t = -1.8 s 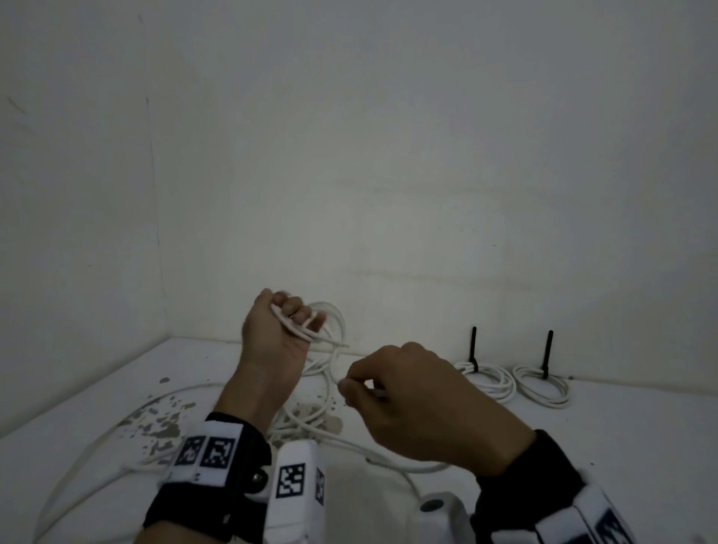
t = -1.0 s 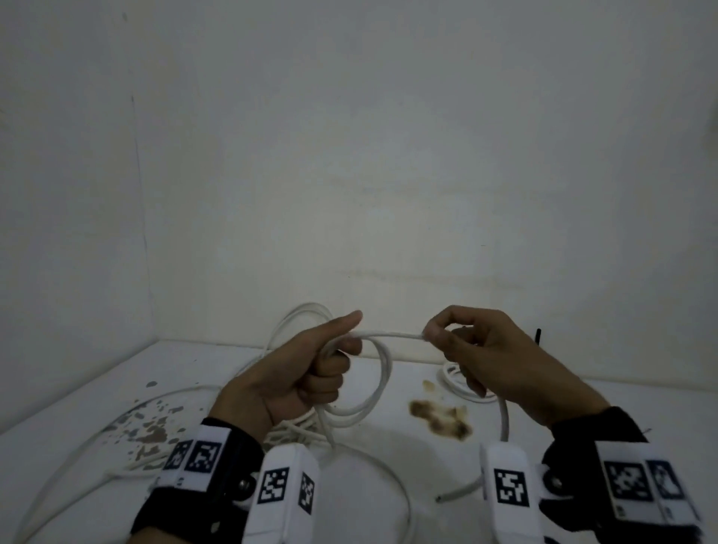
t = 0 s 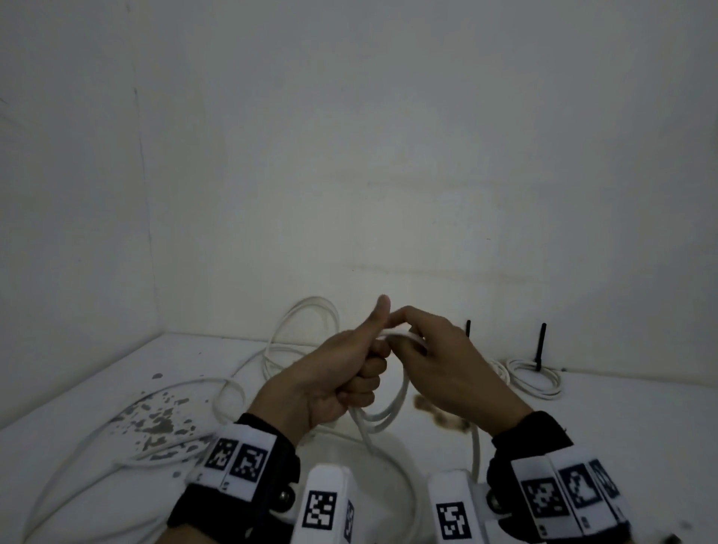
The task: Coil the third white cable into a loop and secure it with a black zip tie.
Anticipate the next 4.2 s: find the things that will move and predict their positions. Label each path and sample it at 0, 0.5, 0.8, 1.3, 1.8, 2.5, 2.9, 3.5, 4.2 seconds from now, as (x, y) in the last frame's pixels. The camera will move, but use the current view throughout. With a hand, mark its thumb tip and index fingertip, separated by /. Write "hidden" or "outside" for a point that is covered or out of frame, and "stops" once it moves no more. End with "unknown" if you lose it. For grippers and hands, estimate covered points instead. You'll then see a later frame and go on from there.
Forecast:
white cable (third): (387, 381) (388, 378) (381, 374) (386, 373) (359, 342) (338, 341) (319, 332) (355, 323) (382, 364)
left hand: (387, 295)/(382, 359) (383, 288)/(382, 353) (379, 289)/(377, 357) (396, 300)/(376, 351) (332, 282)/(313, 319) (287, 286)/(283, 313) (275, 278)/(304, 305) (340, 267)/(352, 314) (382, 288)/(379, 343)
right hand: (392, 336)/(380, 330) (387, 318)/(382, 335) (386, 308)/(382, 324) (399, 304)/(392, 316) (435, 326)/(425, 341) (385, 398)/(377, 365) (332, 377)/(348, 361) (337, 375)/(351, 381) (364, 322)/(375, 308)

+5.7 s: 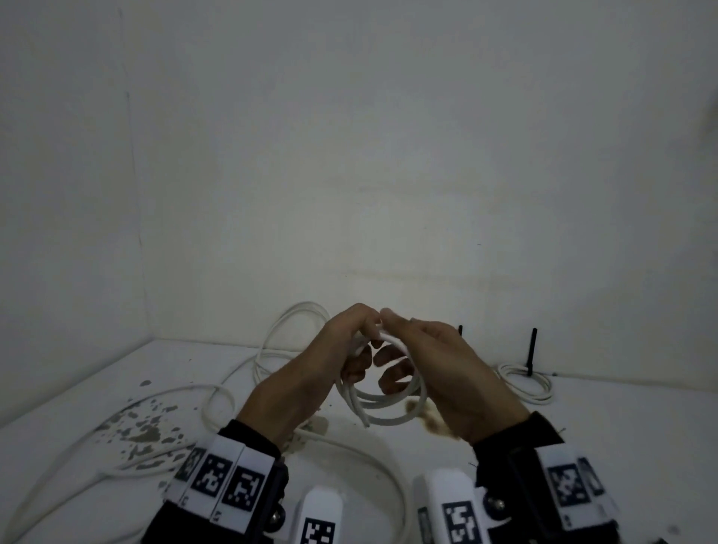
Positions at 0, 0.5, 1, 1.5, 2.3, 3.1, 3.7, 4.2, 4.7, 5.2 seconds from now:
white cable (third): (384, 384) (378, 375) (382, 368) (386, 364) (387, 368) (379, 389) (410, 353) (432, 343) (394, 356) (386, 356)
left hand: (374, 333)/(377, 337) (383, 310)/(389, 320) (381, 294)/(399, 335) (384, 295)/(396, 335) (393, 304)/(396, 346) (370, 298)/(377, 335) (396, 326)/(393, 311) (402, 311)/(406, 294) (361, 275)/(379, 326) (382, 281)/(375, 315)
right hand: (386, 309)/(371, 335) (409, 291)/(390, 325) (414, 294)/(395, 317) (428, 288)/(412, 311) (452, 283)/(431, 301) (388, 311)/(384, 361) (447, 285)/(432, 341) (477, 272)/(451, 319) (412, 283)/(420, 339) (395, 289)/(383, 337)

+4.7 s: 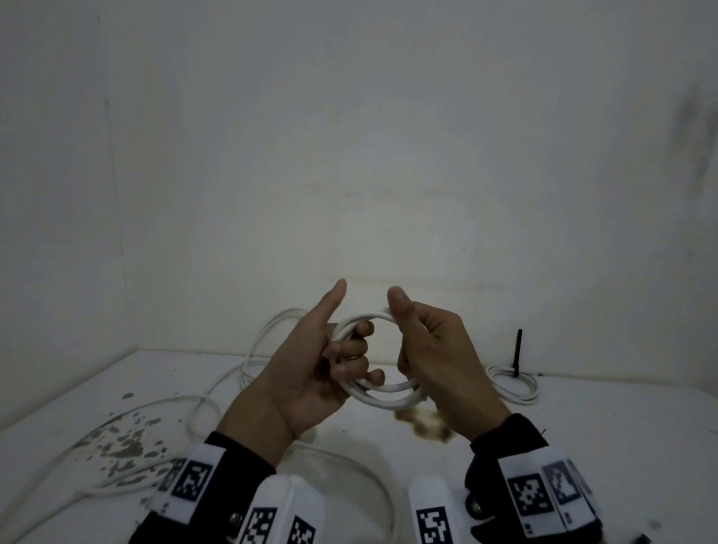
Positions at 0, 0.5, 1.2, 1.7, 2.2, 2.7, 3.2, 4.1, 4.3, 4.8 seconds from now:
white cable (third): (378, 362) (370, 362) (351, 365) (373, 357) (364, 384) (368, 372) (374, 366) (467, 417) (521, 430) (529, 442)
left hand: (344, 282)/(362, 333) (365, 287)/(358, 322) (348, 282)/(347, 318) (361, 291)/(350, 330) (354, 333)/(356, 356) (351, 307)/(354, 347) (362, 307)/(345, 347) (441, 363)/(430, 394) (496, 376)/(498, 406) (512, 387)/(520, 417)
right hand: (394, 289)/(404, 344) (377, 295)/(367, 343) (365, 304)/(347, 347) (383, 300)/(389, 341) (376, 327)/(381, 363) (372, 336)/(371, 348) (385, 315)/(377, 340) (574, 461)/(607, 495) (631, 533)/outside (587, 503)/(611, 532)

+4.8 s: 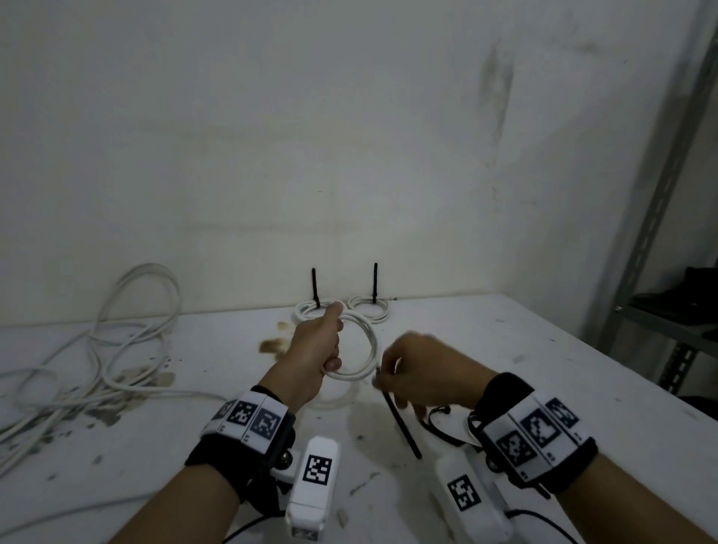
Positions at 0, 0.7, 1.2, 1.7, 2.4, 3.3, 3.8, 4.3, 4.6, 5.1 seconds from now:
white cable (third): (351, 345) (221, 325) (189, 328) (197, 338) (187, 345) (172, 337) (188, 337) (171, 332) (195, 332) (192, 315)
black zip tie: (398, 419) (236, 279) (175, 286) (214, 296) (212, 299) (207, 302) (205, 298) (173, 289) (212, 276) (191, 276)
left hand: (340, 306)/(345, 328) (217, 278)/(207, 316) (180, 282)/(196, 286) (199, 291)/(211, 291) (200, 301)/(214, 306) (193, 300)/(206, 310) (202, 286)/(215, 292) (175, 269)/(191, 286) (196, 283)/(210, 297) (174, 263)/(178, 292)
right hand: (376, 377)/(391, 392) (236, 298)/(239, 304) (175, 319)/(176, 306) (228, 273)/(227, 268) (222, 285)/(213, 272) (219, 295)/(211, 285) (201, 269)/(212, 284) (161, 294)/(177, 313) (219, 224)/(236, 255) (139, 300)/(172, 249)

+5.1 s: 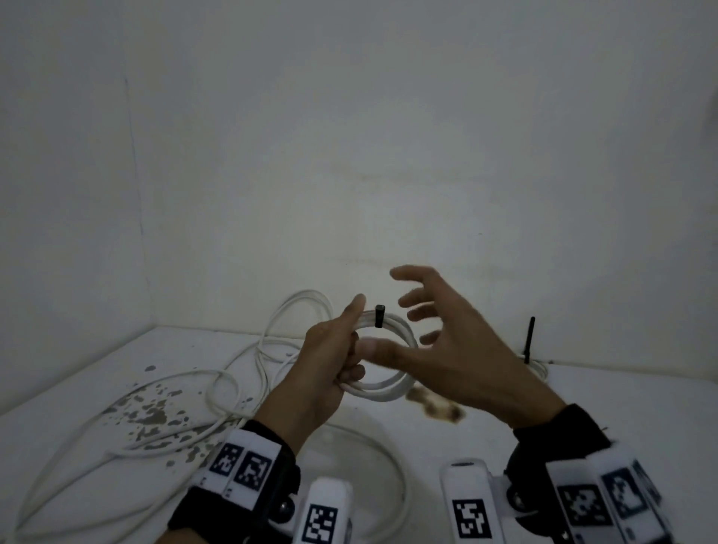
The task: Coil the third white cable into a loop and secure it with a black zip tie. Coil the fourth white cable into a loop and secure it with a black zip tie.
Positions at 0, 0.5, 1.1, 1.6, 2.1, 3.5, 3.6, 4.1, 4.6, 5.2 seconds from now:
white cable (third): (379, 357) (398, 359) (414, 352) stops
black zip tie: (380, 316) (401, 317) (422, 313) (414, 322) stops
white cable (fourth): (195, 371) (195, 371) (195, 371) (195, 371) (195, 371) (297, 269) (280, 275) (385, 210) (285, 328) (388, 316)
left hand: (365, 300)/(367, 330) (373, 358)/(383, 356) (402, 351)/(396, 356) (391, 338)/(390, 341) (298, 348)/(293, 352) (250, 283)/(216, 297) (269, 278)/(238, 293) (209, 305)/(192, 349) (295, 286)/(308, 302) (393, 305)/(356, 344)
right hand: (366, 343)/(384, 290) (405, 371)/(415, 368) (425, 363)/(435, 365) (445, 363)/(440, 366) (287, 512)/(301, 491) (308, 299)/(314, 223) (282, 298)/(275, 243) (456, 206)/(444, 211) (326, 378)/(328, 380) (412, 291)/(425, 296)

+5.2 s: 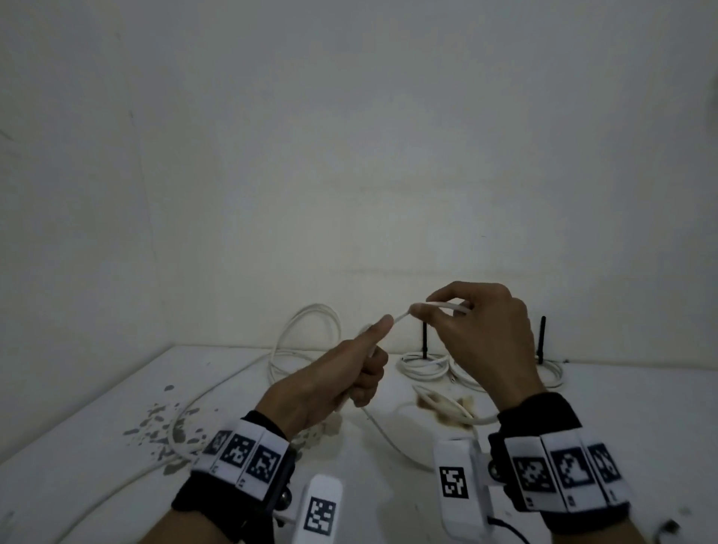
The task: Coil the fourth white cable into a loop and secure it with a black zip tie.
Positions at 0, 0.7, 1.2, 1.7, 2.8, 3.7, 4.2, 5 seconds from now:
white cable (fourth): (395, 325) (336, 331) (351, 336) (353, 333) (309, 336) (353, 352) (350, 347) (372, 363)
left hand: (394, 319)/(359, 359) (292, 288)/(283, 319) (325, 297)/(331, 355) (338, 303)/(327, 358) (270, 298)/(263, 321) (340, 316)/(340, 346) (340, 322)/(344, 354) (354, 309)/(326, 350)
right hand: (411, 304)/(425, 309) (410, 346)/(411, 392) (346, 339)/(351, 342) (383, 298)/(399, 327) (347, 385)/(377, 410) (329, 359)/(370, 338) (394, 327)/(400, 343) (387, 339)/(401, 352)

